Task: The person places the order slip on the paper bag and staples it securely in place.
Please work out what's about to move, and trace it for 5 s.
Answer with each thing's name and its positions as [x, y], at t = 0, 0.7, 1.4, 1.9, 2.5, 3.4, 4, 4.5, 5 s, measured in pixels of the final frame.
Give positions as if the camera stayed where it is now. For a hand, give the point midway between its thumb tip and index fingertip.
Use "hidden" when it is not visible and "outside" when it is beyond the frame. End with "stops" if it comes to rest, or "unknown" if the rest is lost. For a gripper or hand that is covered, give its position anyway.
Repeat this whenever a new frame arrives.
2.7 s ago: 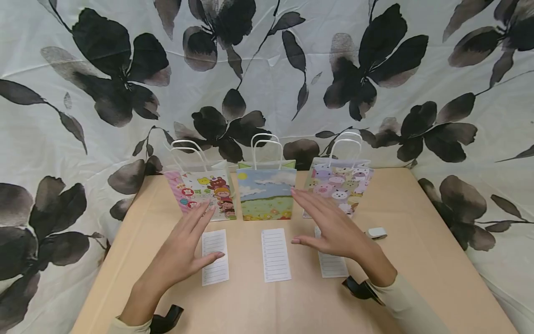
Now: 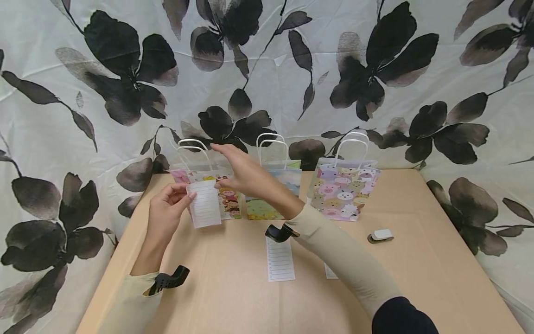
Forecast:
white lined order slip: [204, 204] [209, 198] [208, 189] [206, 187] [205, 188] stops
left hand: [188, 192] [191, 182] [180, 172] [190, 172] stops
right hand: [210, 165] [206, 168] [209, 170] [208, 170] [208, 171] [209, 170] [253, 196] [310, 212] [356, 221]

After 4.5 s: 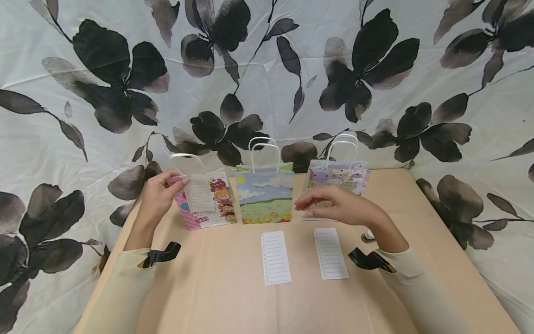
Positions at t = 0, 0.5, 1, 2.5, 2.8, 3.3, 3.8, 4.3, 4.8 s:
small white stapler: [369, 237] [369, 237] [369, 237] [368, 223] [365, 216] [351, 208] [333, 196] [303, 183] [265, 158]
right hand: [301, 211] [347, 219] [371, 229] [371, 225] [368, 216] [354, 207] [333, 193] [302, 179] [263, 152]

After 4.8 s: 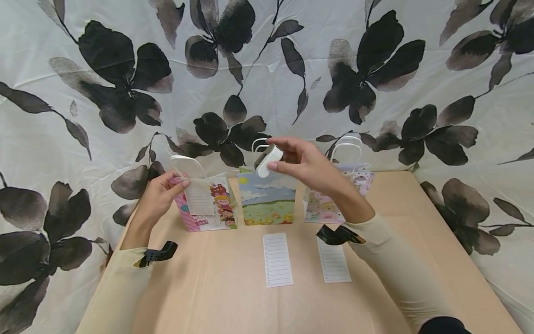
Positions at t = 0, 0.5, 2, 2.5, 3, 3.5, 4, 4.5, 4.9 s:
small white stapler: [269, 161] [236, 151] [194, 165] [191, 167] [191, 172] [194, 175] stops
right hand: [267, 154] [234, 145] [191, 157] [186, 159] [188, 161] [194, 168] [190, 175] [190, 175] [191, 181]

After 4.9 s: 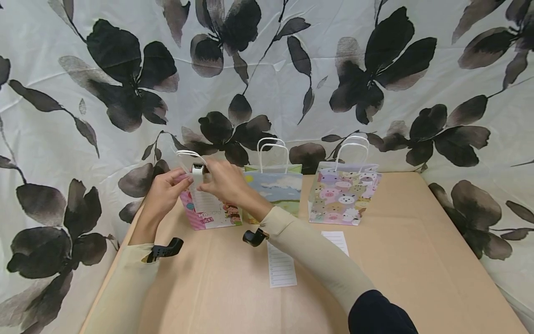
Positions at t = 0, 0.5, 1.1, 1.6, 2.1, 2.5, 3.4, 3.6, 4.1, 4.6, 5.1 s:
small white stapler: [198, 175] [199, 173] [197, 173] [199, 172] [200, 172] [199, 172] [201, 173] [201, 165] [218, 155] [247, 167] [284, 179]
right hand: [196, 180] [198, 181] [198, 180] [199, 180] [190, 171] [189, 172] [200, 168] [202, 163] [216, 154] [247, 167] [284, 180]

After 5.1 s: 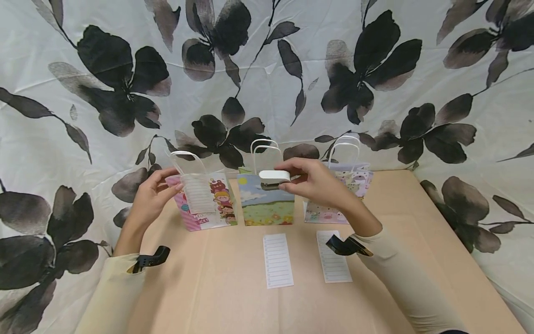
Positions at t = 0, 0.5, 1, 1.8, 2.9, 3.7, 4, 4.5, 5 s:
white lined order slip: [278, 261] [278, 261] [278, 261] [278, 261] [278, 261] [278, 261] [276, 255] [264, 218] [268, 201]
small white stapler: [275, 179] [316, 199] [353, 217] [380, 240] stops
left hand: [176, 178] [167, 184] [160, 197] [206, 226] [257, 237] [268, 240] [265, 237] [254, 203] [254, 184]
right hand: [277, 180] [320, 202] [356, 220] [384, 242] [318, 200] [281, 171] [275, 171] [269, 177] [270, 177]

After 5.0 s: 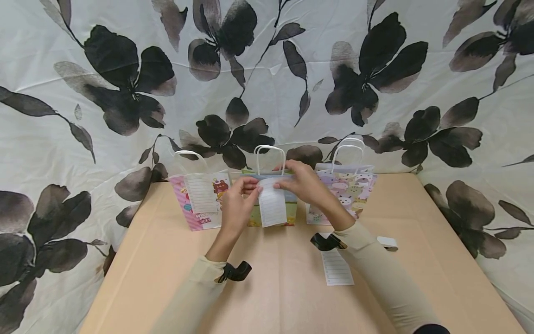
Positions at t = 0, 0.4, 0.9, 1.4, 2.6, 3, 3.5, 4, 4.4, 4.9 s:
left hand: [257, 185] [254, 181] [254, 170] [260, 178] stops
right hand: [273, 178] [274, 177] [274, 178] [274, 179] [305, 184] [340, 206] [373, 228] [385, 243] stops

